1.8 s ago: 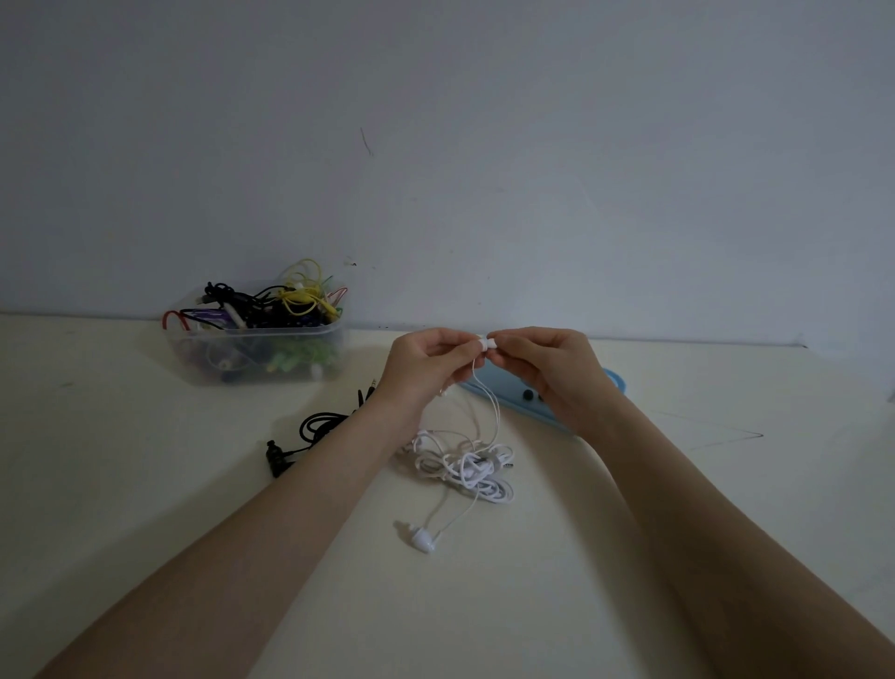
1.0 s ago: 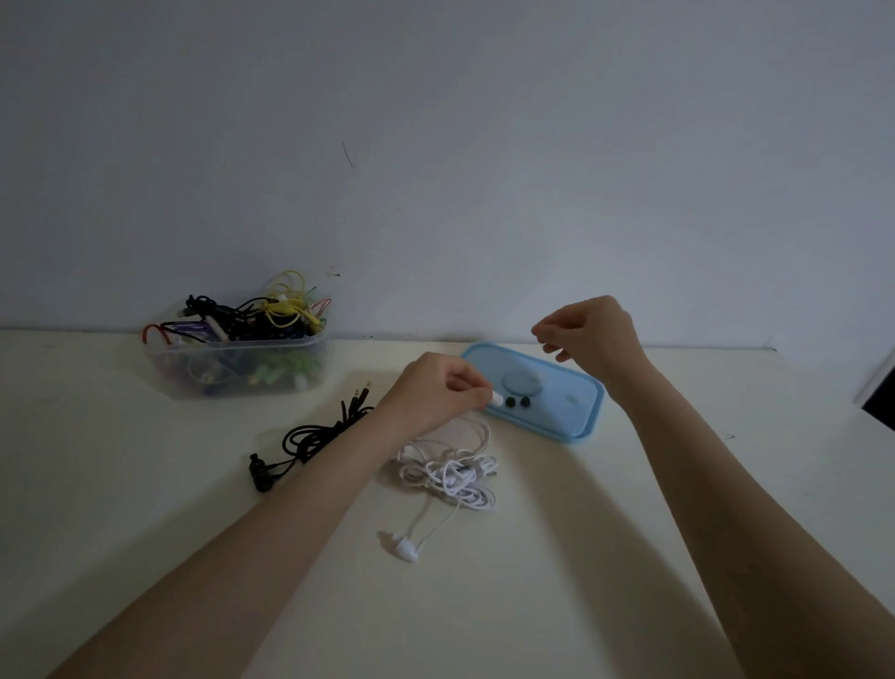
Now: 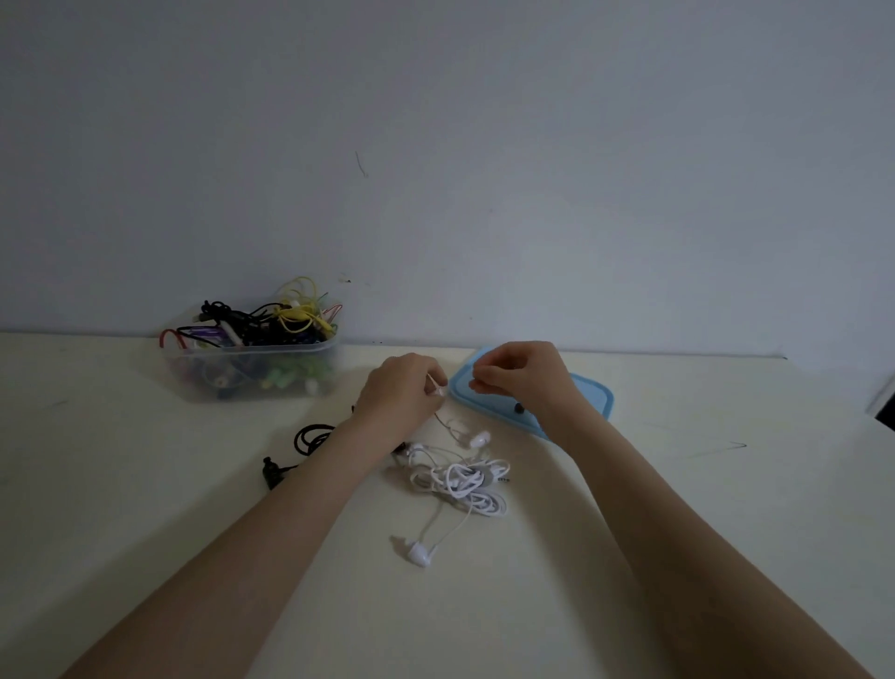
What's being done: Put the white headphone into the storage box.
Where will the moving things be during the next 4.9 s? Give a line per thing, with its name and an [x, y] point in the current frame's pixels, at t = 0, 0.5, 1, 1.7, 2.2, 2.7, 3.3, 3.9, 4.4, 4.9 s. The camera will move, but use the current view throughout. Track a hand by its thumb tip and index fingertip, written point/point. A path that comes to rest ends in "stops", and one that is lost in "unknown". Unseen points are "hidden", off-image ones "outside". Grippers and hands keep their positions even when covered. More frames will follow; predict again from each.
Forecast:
white earphones with grey strap: [473, 475] [473, 472] [473, 473] [472, 474] [468, 473] [464, 475] [456, 357] [252, 91] [287, 297] [269, 324]
left hand: [438, 386]/[442, 375] [461, 375]/[458, 365] [469, 372]/[464, 363] [469, 369]/[465, 359] [465, 375]/[471, 360] [441, 345]/[446, 339] [398, 300]/[408, 291] [287, 168]/[292, 173] [292, 298]/[289, 310] [259, 304]/[281, 293]
right hand: [478, 374]/[480, 374] [476, 365]/[470, 366] [478, 359]/[468, 360] [482, 355]/[470, 356] [479, 366]/[476, 373] [494, 449]/[470, 446] [497, 373]/[494, 360] [290, 134]/[288, 113] [316, 322]/[310, 306] [308, 316]/[322, 323]

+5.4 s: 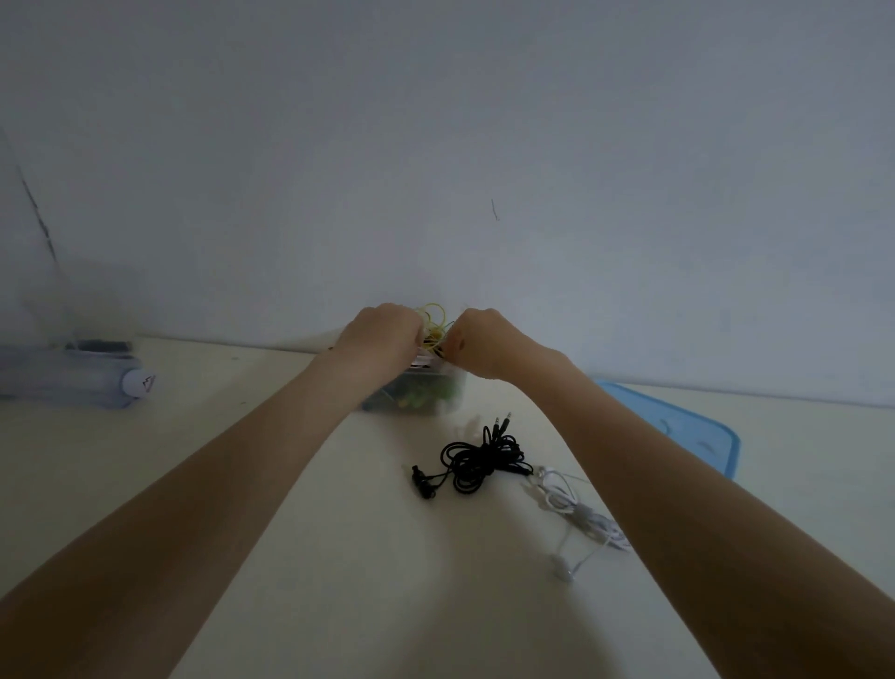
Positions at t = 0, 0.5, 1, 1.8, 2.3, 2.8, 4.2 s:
white earphones with grey strap: [585, 518] [583, 514] [616, 441] [618, 495] [622, 497] stops
left hand: [406, 332]/[415, 341] [534, 405]/[549, 404] [591, 399]/[601, 422] [583, 448]/[587, 442] [599, 461]/[605, 459] [609, 432]/[616, 421] [610, 422]/[616, 413]
right hand: [458, 345]/[465, 356] [539, 484]/[577, 494] [600, 436]/[601, 440] [658, 394]/[644, 403] [712, 439]/[707, 424] [633, 417]/[633, 412] [624, 423]/[622, 414]

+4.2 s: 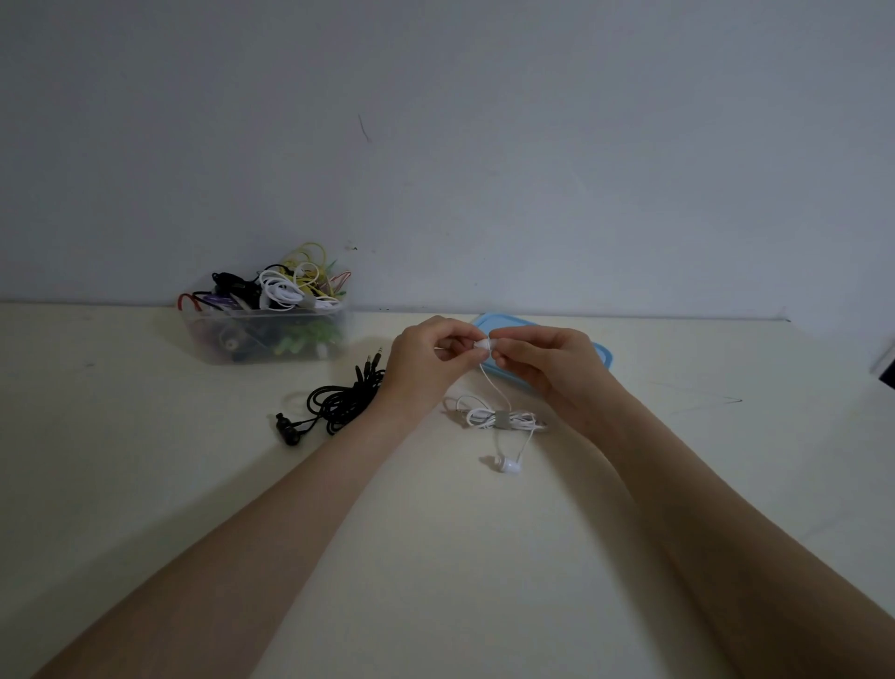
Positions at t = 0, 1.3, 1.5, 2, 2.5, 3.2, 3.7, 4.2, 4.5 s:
white earphones with grey strap: [501, 419] [473, 403] [470, 401] [500, 408] stops
left hand: [485, 349]/[488, 338] [470, 368]/[468, 355] [473, 364]/[478, 360] [496, 357]/[500, 344] [489, 349]/[491, 343] [481, 342]/[480, 336] [485, 344]/[483, 339] [487, 348]/[486, 339] [482, 344]/[483, 330]
right hand: [496, 348]/[491, 339] [492, 466]/[493, 449] [494, 432]/[496, 430] [495, 347]/[493, 350] [563, 331]/[540, 333] [490, 331]/[483, 330] [493, 336]/[484, 332] [491, 342]/[486, 342] [486, 333]/[481, 332]

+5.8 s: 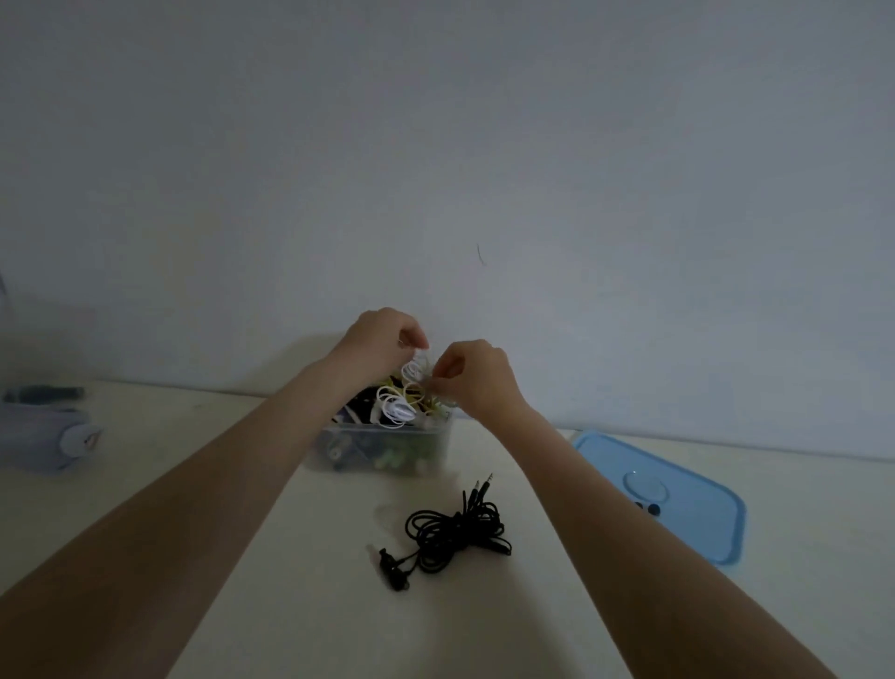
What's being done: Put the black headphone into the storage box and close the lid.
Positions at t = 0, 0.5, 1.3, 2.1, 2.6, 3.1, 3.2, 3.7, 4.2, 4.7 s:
white earphones with grey strap: [417, 372] [420, 390] [430, 396] stops
black earphones: [453, 532] [453, 532] [557, 541] [574, 535] [575, 540] [572, 539] [573, 539] [573, 543] [569, 547] [563, 545]
small black ear tip: [637, 509] [637, 509] [637, 509] [584, 481] [550, 464] [551, 464] [551, 464] [552, 465] [556, 466] [560, 469]
left hand: [406, 345]/[424, 344] [413, 347]/[430, 344] [571, 509]/[575, 485] [510, 524]/[512, 512] [533, 477]/[546, 461] [543, 473]/[544, 459] [541, 472]/[543, 460] [541, 475]/[545, 460] [544, 474]/[550, 458] [536, 480]/[539, 465]
right hand: [427, 385]/[434, 379] [429, 383]/[434, 378] [587, 489]/[580, 493] [556, 466]/[548, 463] [551, 470]/[548, 462] [553, 460]/[552, 454] [549, 463]/[553, 455] [552, 471]/[554, 460] [556, 470]/[550, 458] [548, 473]/[550, 468]

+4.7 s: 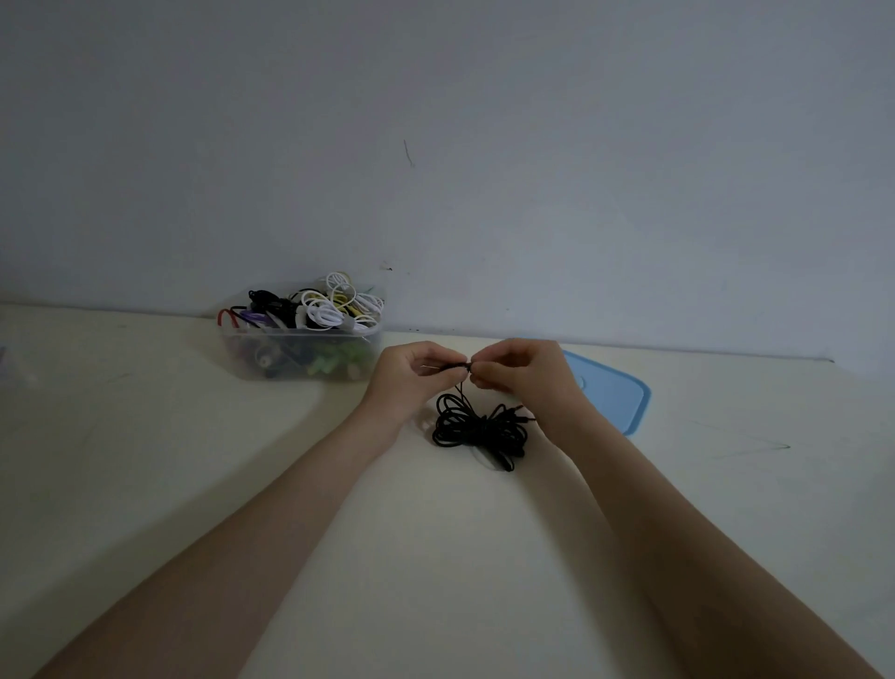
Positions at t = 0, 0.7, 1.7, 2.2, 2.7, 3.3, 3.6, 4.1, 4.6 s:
left hand: [463, 378]/[465, 363] [466, 372]/[469, 355] [465, 362]/[468, 349] [457, 356]/[458, 348] [464, 361]/[461, 350] stops
right hand: [474, 370]/[475, 365] [497, 359]/[492, 360] [524, 366]/[521, 362] [481, 361]/[476, 354] [484, 367]/[476, 359] [482, 355]/[472, 345] [478, 355]/[475, 350] [480, 362]/[474, 353] [483, 361]/[474, 350]

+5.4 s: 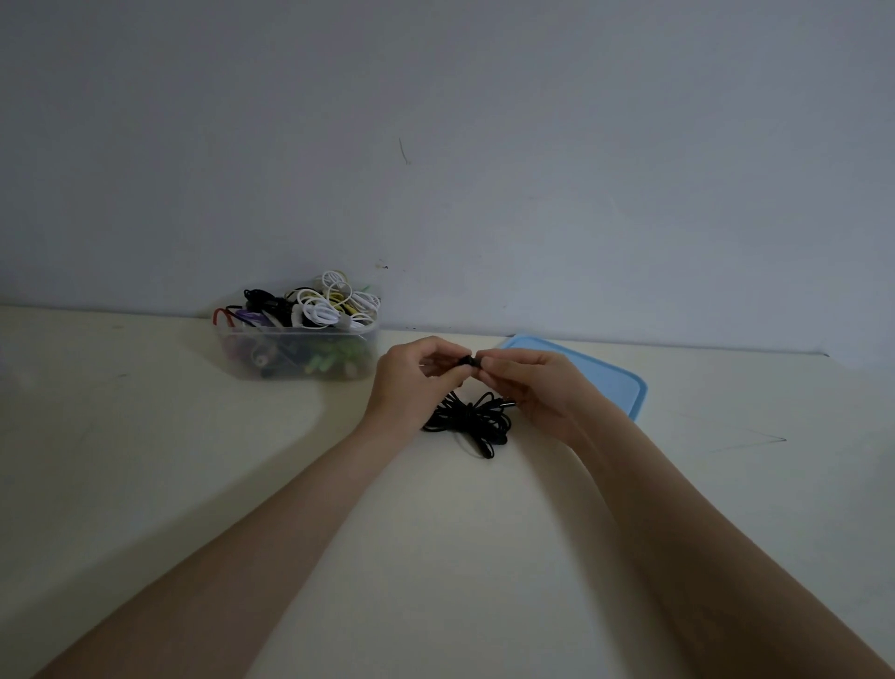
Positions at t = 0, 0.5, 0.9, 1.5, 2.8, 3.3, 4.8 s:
black earphones: [471, 419] [471, 417] [466, 416] [462, 412] [451, 411] stops
left hand: [467, 370]/[468, 356] [462, 368]/[469, 355] [463, 366]/[471, 349] [458, 363]/[461, 351] [455, 366]/[461, 343] [447, 364]/[448, 350] [451, 364]/[457, 340]

